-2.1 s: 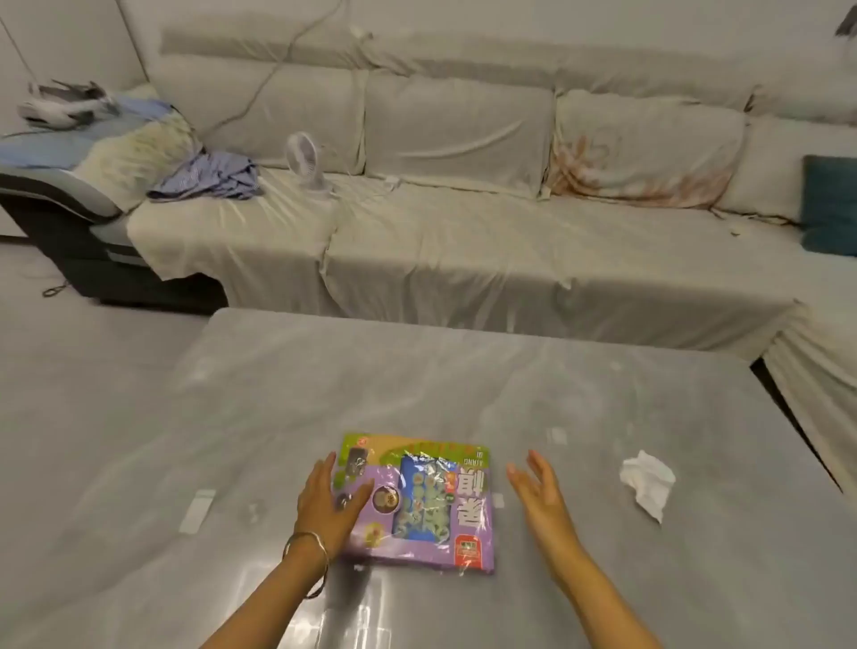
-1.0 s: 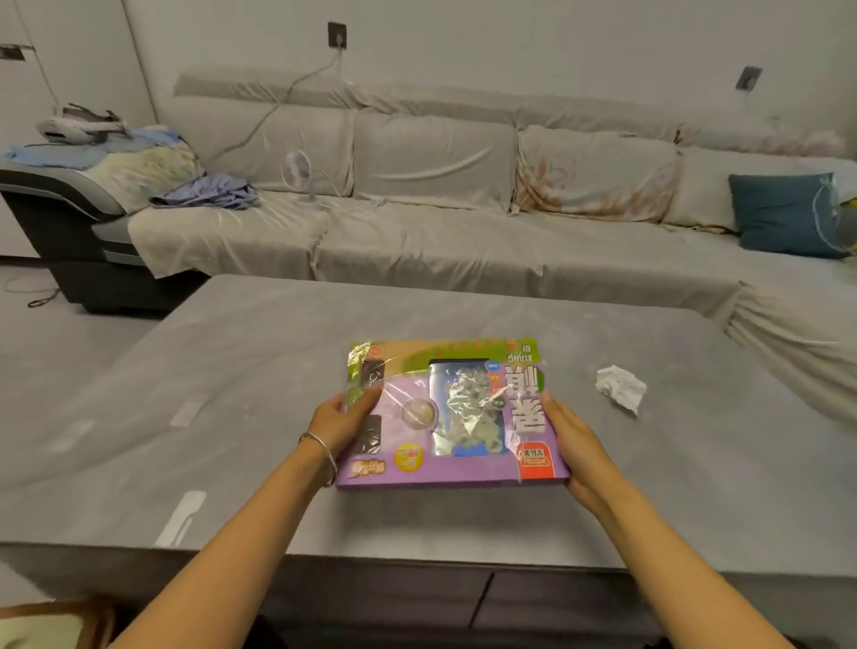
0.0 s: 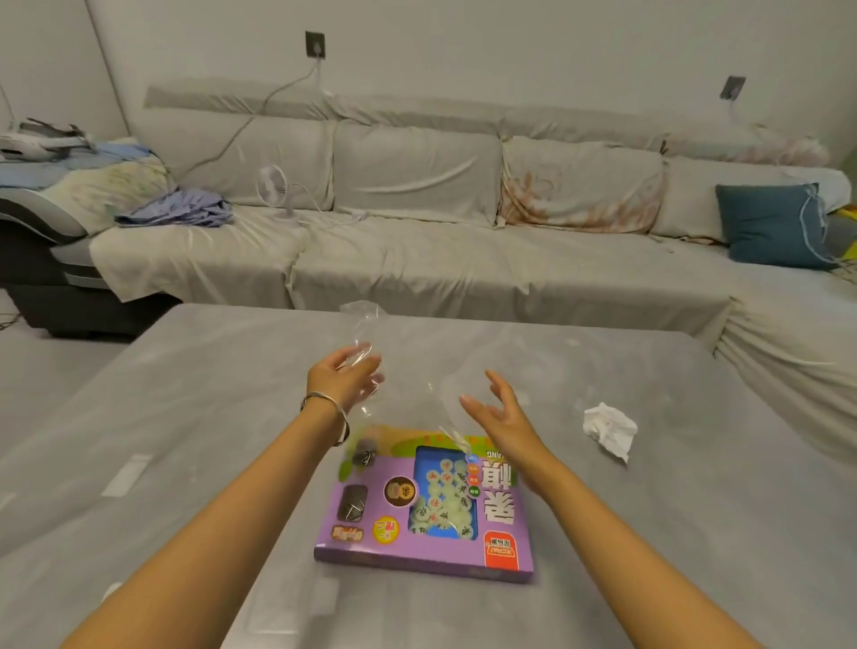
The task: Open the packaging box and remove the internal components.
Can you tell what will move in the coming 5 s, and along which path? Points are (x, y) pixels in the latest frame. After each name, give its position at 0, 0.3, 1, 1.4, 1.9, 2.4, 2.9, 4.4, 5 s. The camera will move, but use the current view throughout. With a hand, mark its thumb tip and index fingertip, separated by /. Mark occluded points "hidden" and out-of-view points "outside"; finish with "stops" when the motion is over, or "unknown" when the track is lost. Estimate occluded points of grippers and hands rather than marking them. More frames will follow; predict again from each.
purple chess packaging box: (426, 502) (426, 502) (426, 502) (426, 502) (426, 502) (431, 495) (413, 459) (424, 461) (411, 477)
clear plastic wrap: (399, 381) (387, 381) (419, 233) (589, 417) (602, 423) (591, 415) stops
blue case of chess pieces: (445, 494) (445, 494) (445, 494) (445, 494) (445, 494) (443, 492) (426, 450) hidden (430, 470)
interlocked metal ring puzzle: (352, 510) (352, 510) hidden hidden hidden hidden hidden hidden (340, 475)
left hand: (381, 357)/(373, 345) (363, 332)/(368, 345) (407, 234)/(378, 230) (557, 367)/(539, 359) (539, 387)/(508, 362) (416, 489)/(359, 433) (463, 530)/(431, 427) (489, 536)/(473, 408) (455, 469)/(414, 407)
right hand: (462, 397)/(482, 368) (369, 338)/(373, 317) (412, 222)/(444, 202) (580, 344)/(626, 317) (575, 405)/(582, 369) (493, 481)/(502, 477) (476, 435)/(474, 439) (494, 460)/(512, 441) (484, 480)/(486, 480)

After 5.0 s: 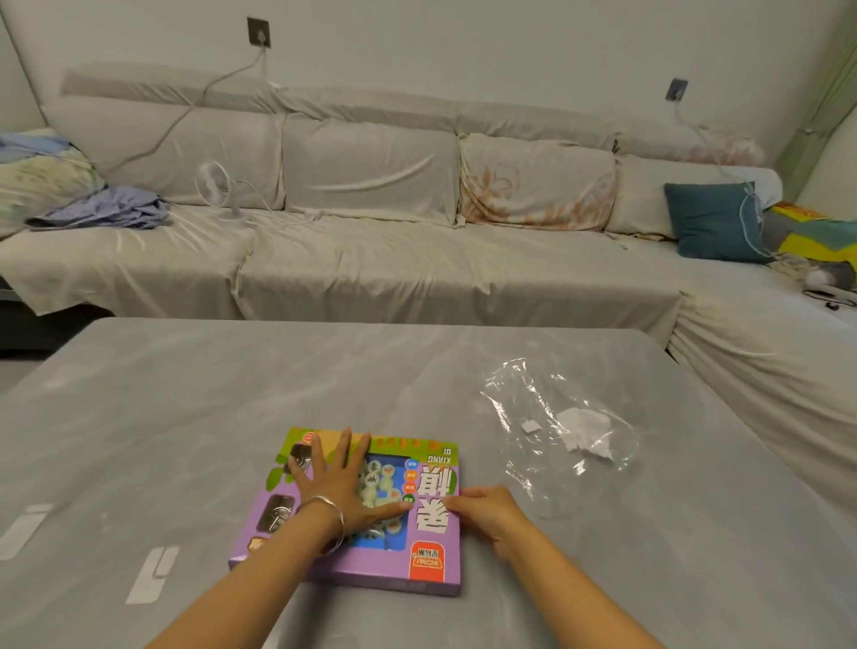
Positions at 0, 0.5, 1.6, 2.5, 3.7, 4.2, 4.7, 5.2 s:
purple chess packaging box: (362, 508) (344, 511) (370, 523) (358, 548) (367, 543) (369, 539) (355, 547) (354, 550)
clear plastic tray: hidden hidden hidden hidden (312, 529) (320, 520) (297, 550) (290, 553)
blue case of chess pieces: (382, 500) (360, 506) (394, 519) (375, 527) (375, 527) (375, 527) (340, 539) (358, 531)
interlocked metal ring puzzle: (277, 517) hidden (282, 564) (239, 604) (239, 604) (239, 604) (218, 612) (224, 613)
small metal puzzle ring: hidden hidden (311, 478) hidden hidden hidden (275, 515) (271, 511)
left hand: (408, 499)/(366, 427) (341, 477)/(256, 456) (297, 481)/(275, 492) (261, 472)/(283, 482) (291, 525)/(264, 543) (299, 499)/(284, 479) (251, 515)/(236, 478) (249, 525)/(236, 495)
right hand: (442, 504)/(446, 503) (422, 495)/(440, 501) (445, 500)/(459, 512) (296, 532)/(300, 502) (322, 538)/(325, 509) (325, 531)/(329, 500) (313, 529)/(316, 508) (355, 625)/(350, 542)

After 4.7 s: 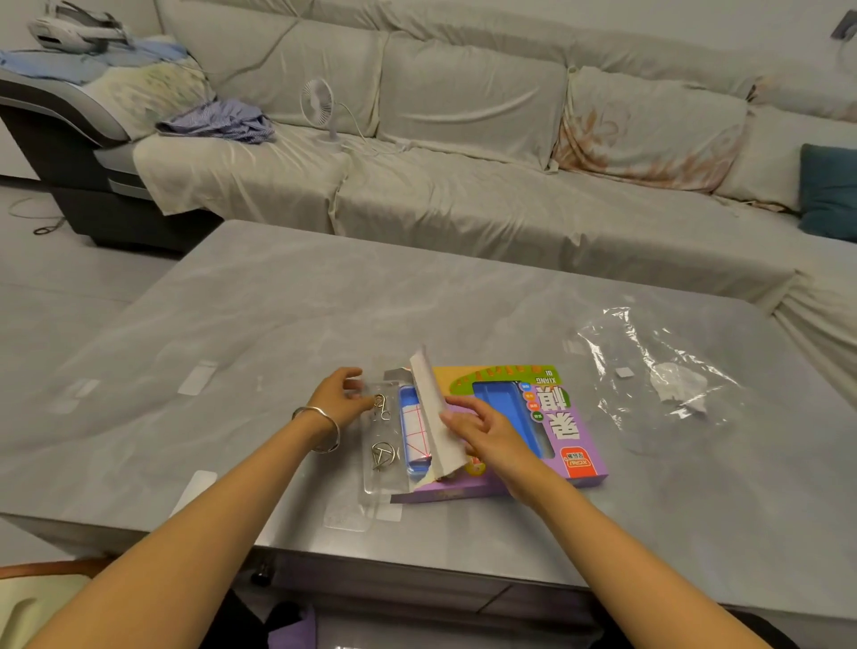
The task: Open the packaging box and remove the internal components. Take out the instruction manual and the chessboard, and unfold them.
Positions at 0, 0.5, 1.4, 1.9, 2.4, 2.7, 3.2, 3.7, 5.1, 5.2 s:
purple chess packaging box: (498, 428) (491, 429) (516, 376) (551, 363) (570, 388) (578, 342) (626, 323) stops
clear plastic tray: (388, 444) (383, 445) (374, 408) (388, 410) (359, 412) (359, 412) (359, 412) (359, 412) (470, 416) (470, 418)
blue case of chess pieces: (469, 426) (480, 424) (396, 399) (410, 397) (396, 394) (396, 394) (396, 394) (396, 394) (489, 401) (488, 404)
interlocked metal ring puzzle: (383, 455) (380, 459) hidden hidden (327, 435) (327, 435) hidden hidden (416, 439) (414, 442)
small metal puzzle ring: (382, 408) (380, 404) (341, 400) (318, 398) (312, 398) (312, 398) (312, 398) (312, 398) (396, 382) (395, 383)
left hand: (376, 399)/(361, 369) (376, 406)/(361, 382) (384, 382)/(379, 351) (416, 377)/(400, 346) (526, 344)/(499, 337) (531, 324)/(517, 313) (607, 325)/(588, 306) (504, 332)/(480, 300) (429, 379)/(425, 388) (424, 380)/(422, 390)
right hand: (443, 414)/(442, 400) (473, 496)/(466, 434) (472, 426)/(463, 393) (503, 407)/(490, 379) (573, 416)/(579, 404) (595, 375)/(622, 353) (645, 336)/(656, 320) (543, 342)/(543, 324) (545, 398)/(551, 388) (543, 401)/(545, 392)

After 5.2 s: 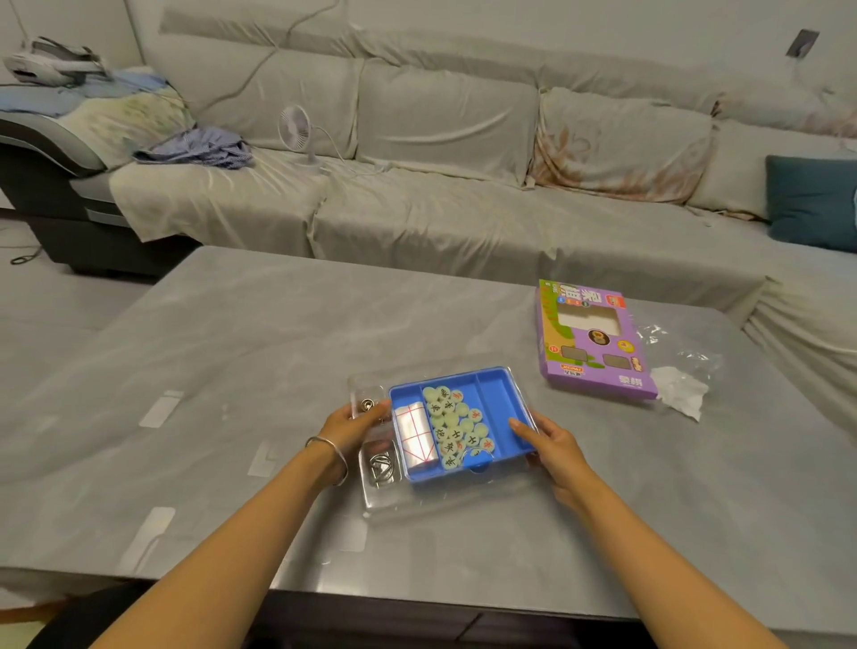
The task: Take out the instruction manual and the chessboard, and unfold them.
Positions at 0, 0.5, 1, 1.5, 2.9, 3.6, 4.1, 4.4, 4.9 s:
clear plastic tray: (445, 438) (430, 440) (450, 437) (455, 445) (463, 448) (481, 444) stops
blue case of chess pieces: (459, 423) (442, 431) (486, 424) stops
small metal puzzle ring: hidden hidden (363, 400) (502, 377) (578, 422) stops
interlocked metal ring puzzle: (380, 467) (379, 465) (387, 467) (387, 467) (401, 469) (600, 422) (594, 430) stops
small metal puzzle ring: (367, 405) (369, 415) (384, 419) (398, 422) (398, 422) (398, 422) (398, 422) (407, 419) (408, 412)
left hand: (389, 403)/(389, 413) (363, 394)/(376, 410) (359, 391)/(374, 402) (376, 399)/(389, 416) (380, 395)/(387, 414) (406, 396)/(408, 412) (407, 392)/(412, 408) (402, 395)/(412, 410) (405, 401)/(410, 412)
right hand: (509, 419)/(512, 409) (465, 411)/(476, 383) (364, 401)/(361, 385) (503, 370)/(504, 365) (399, 463)/(403, 453) (612, 417)/(610, 419) (510, 390)/(511, 382) (409, 407)/(414, 404) (405, 416)/(415, 414)

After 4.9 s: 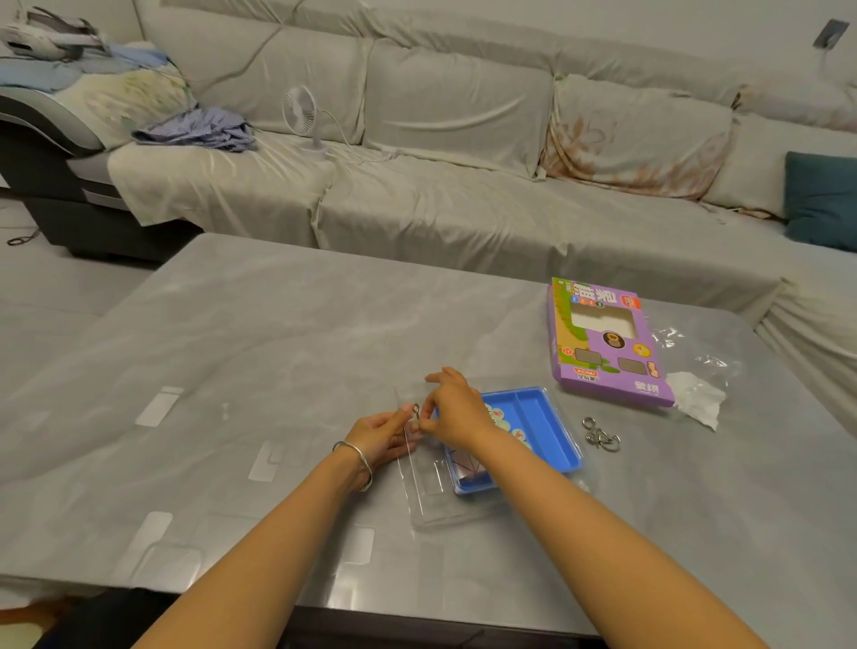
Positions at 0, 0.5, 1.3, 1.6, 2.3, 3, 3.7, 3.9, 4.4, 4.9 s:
clear plastic tray: (493, 452) (492, 455) (488, 453) (485, 460) (467, 444) (446, 420) (444, 416) (440, 432) (449, 429) (449, 429)
blue case of chess pieces: (510, 439) (510, 439) (526, 444) (517, 450) (484, 442) (463, 431) (483, 414) (477, 421) (451, 430) (341, 392)
small metal puzzle ring: (415, 413) (610, 408) (599, 434) stops
left hand: (414, 404)/(418, 416) (424, 410)/(391, 420) (487, 439)/(466, 395) (501, 488)/(460, 403) (421, 457)/(424, 412) (432, 403)/(438, 423) (420, 395)/(414, 405) (416, 410)/(401, 387) (444, 419)/(430, 405) (327, 388)/(313, 383)
right hand: (413, 420)/(423, 418) (607, 416)/(605, 418) (521, 474)/(526, 414) (523, 486)/(501, 418) (486, 497)/(474, 454) (458, 416)/(477, 391) (466, 388)/(465, 380) (464, 390)/(466, 387) (492, 404)/(476, 409) (445, 428)/(454, 392)

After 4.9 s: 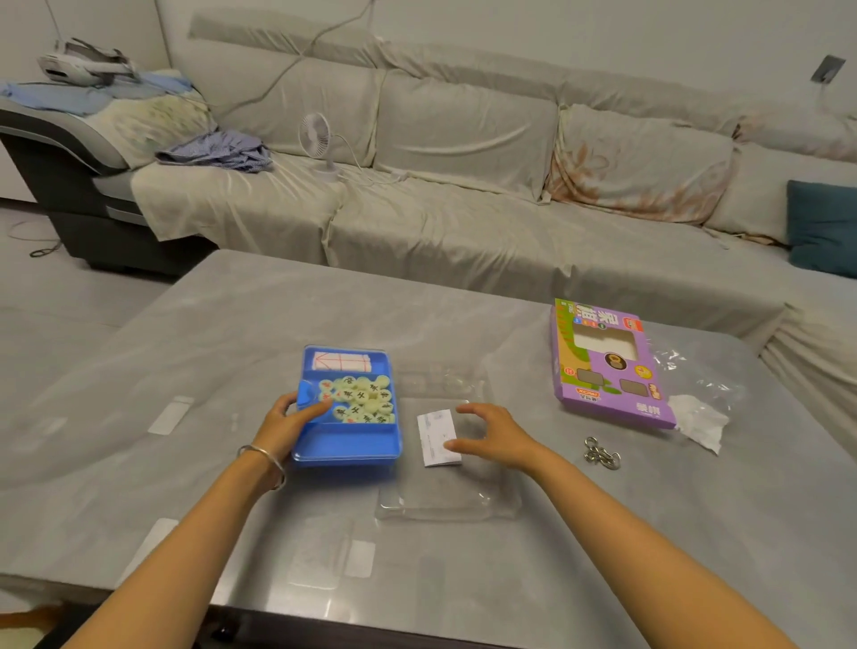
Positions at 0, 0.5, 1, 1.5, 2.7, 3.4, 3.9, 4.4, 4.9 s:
clear plastic tray: (449, 444) (449, 444) (449, 444) (449, 444) (496, 433) (503, 385) (628, 333) (618, 354) (625, 351)
blue case of chess pieces: (347, 405) (342, 424) stops
white instruction sheet: (438, 438) (434, 436) (457, 405) (571, 418) (640, 486) stops
left hand: (333, 401)/(319, 396) (327, 418)/(313, 413) (402, 394)/(391, 368) (551, 393)/(548, 400) (564, 464)/(528, 411) (446, 384)/(432, 355) (579, 332)/(560, 305) (580, 353)/(562, 332) (453, 364)/(423, 339)
right hand: (446, 443)/(456, 408) (425, 447)/(453, 429) (468, 403)/(465, 405) (585, 394)/(573, 391) (652, 469)/(667, 463) (534, 424)/(560, 387) (656, 349)/(674, 328) (642, 365)/(662, 352) (522, 374)/(535, 347)

